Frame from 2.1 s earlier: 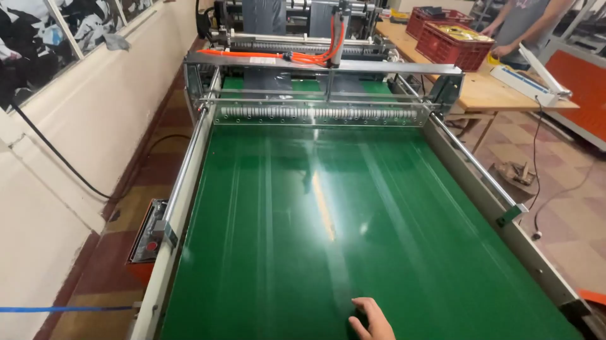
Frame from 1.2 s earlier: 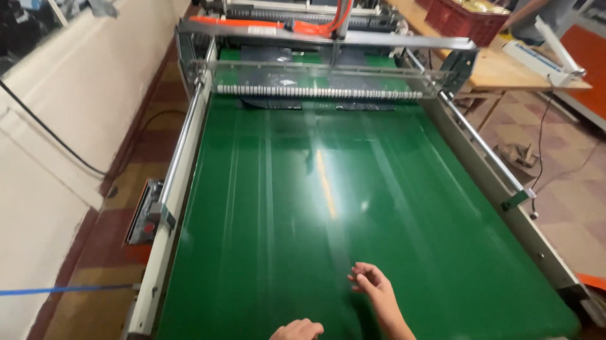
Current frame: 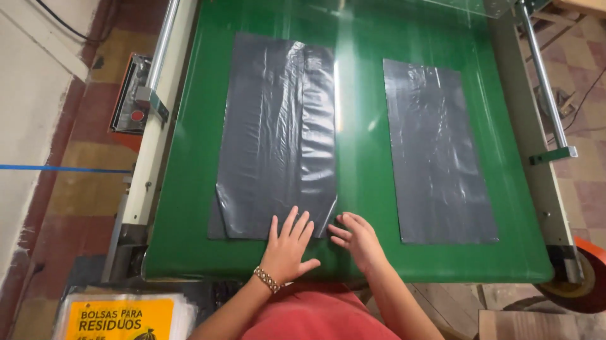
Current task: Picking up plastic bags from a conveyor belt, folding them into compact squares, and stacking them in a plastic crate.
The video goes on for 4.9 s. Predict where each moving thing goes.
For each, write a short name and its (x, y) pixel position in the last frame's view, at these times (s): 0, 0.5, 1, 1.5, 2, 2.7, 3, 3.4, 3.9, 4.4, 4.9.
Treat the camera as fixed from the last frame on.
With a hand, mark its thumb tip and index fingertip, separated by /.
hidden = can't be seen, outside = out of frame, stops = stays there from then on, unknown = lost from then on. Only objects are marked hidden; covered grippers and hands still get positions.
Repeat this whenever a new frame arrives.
wide dark gray plastic bag stack: (279, 137) (281, 137) (288, 178) (275, 150) (280, 148) (275, 161) (281, 162) (273, 164) (292, 188) (291, 184) (288, 183)
narrow dark gray plastic bag stack: (437, 151) (437, 151) (437, 151) (437, 151) (437, 151) (437, 151) (437, 151) (437, 151) (437, 151) (437, 151) (424, 152)
left hand: (318, 264)/(311, 223) (274, 221)/(276, 208) (231, 252)/(239, 243) (241, 103)/(236, 96) (257, 114)/(244, 99) (213, 135)/(218, 135) (257, 151)/(247, 130) (250, 197)/(238, 155) (276, 175)/(278, 200) (274, 175)/(264, 169) (429, 256)/(431, 224)
right hand: (344, 214)/(343, 213) (327, 213)/(328, 210) (361, 241)/(348, 248) (325, 114)/(329, 120) (313, 113)/(318, 105) (319, 179)/(313, 175) (298, 180)/(299, 165) (293, 167)/(308, 139) (289, 225)/(286, 224) (343, 212)/(337, 205) (465, 223)/(480, 228)

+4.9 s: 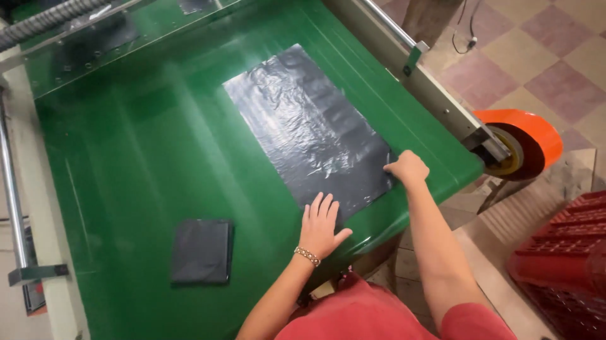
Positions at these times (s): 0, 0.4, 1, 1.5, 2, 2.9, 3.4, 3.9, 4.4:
narrow dark gray plastic bag stack: (311, 134) (307, 132) (301, 150) (296, 149) (300, 149) (301, 155) (309, 163) (327, 161) (336, 159)
left hand: (351, 232)/(336, 203) (348, 217)/(333, 197) (271, 183)/(267, 178) (242, 118)/(236, 119) (278, 129)/(268, 129) (280, 187)/(266, 168) (306, 204)/(301, 186) (305, 147)/(293, 158) (306, 155)/(302, 157)
right hand: (383, 171)/(401, 165) (381, 150)/(391, 128) (382, 120)/(373, 150) (304, 91)/(316, 83) (300, 100)/(303, 92) (342, 148)/(337, 148) (308, 195)/(296, 184) (339, 170)/(335, 166) (341, 171)/(345, 172)

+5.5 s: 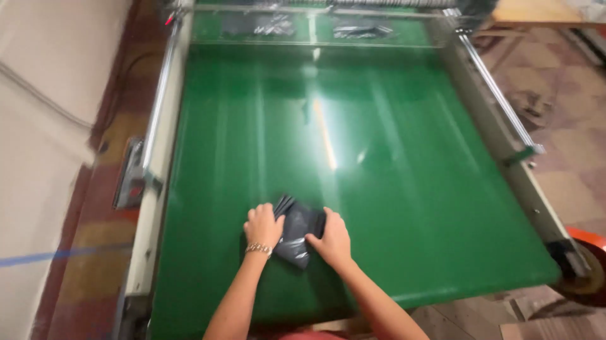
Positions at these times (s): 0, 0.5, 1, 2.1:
wide dark gray plastic bag stack: (292, 238) (406, 298) outside outside
narrow dark gray plastic bag stack: (301, 225) (411, 291) outside outside
left hand: (284, 218)/(272, 213) (401, 280)/(401, 272) outside outside
right hand: (309, 237)/(325, 209) (418, 296)/(413, 272) outside outside

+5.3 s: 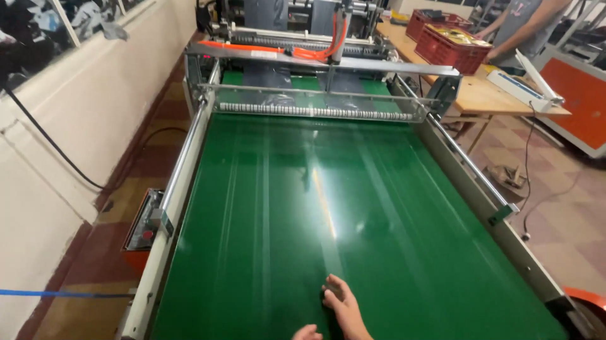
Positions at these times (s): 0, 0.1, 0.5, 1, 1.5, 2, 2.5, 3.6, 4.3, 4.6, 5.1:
wide dark gray plastic bag stack: (265, 85) (265, 85) (265, 85) (265, 85) (265, 85) (268, 247) (268, 250) (271, 247) (272, 253) stops
right hand: (327, 292)/(330, 276) (332, 286)/(334, 274) (342, 280)/(343, 268) (342, 289)/(344, 277) (341, 308)/(339, 308) (331, 313)/(338, 310) (319, 334)/(333, 322) outside outside/(212, 339) outside/(214, 334) outside

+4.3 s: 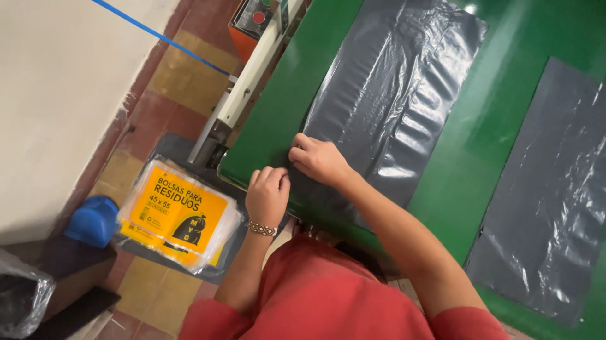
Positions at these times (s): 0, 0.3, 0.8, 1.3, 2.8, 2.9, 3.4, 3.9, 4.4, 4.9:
left hand: (284, 177)/(284, 174) (293, 176)/(288, 178) (298, 182)/(292, 186) (295, 177)/(284, 174) (306, 165)/(299, 159) (304, 163)/(299, 159) (303, 160)/(301, 156) (303, 157)/(302, 156) stops
right hand: (295, 164)/(296, 159) (298, 163)/(299, 157) (295, 172)/(299, 178) (298, 175)/(301, 176) (311, 157)/(310, 157) stops

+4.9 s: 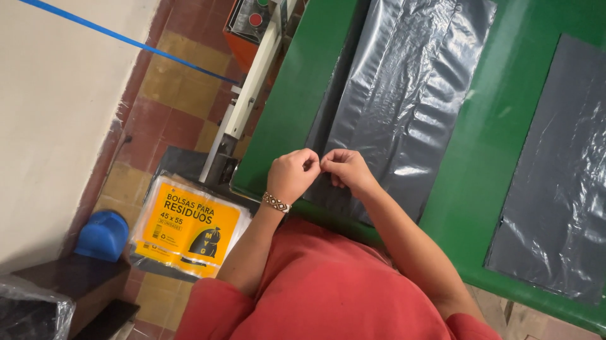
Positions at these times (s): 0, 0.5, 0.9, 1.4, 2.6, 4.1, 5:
left hand: (314, 162)/(315, 164) (314, 163)/(314, 163) (319, 164)/(318, 164) (316, 163)/(315, 164) (288, 51)/(259, 18) (322, 164)/(320, 162) (323, 159)/(321, 159)

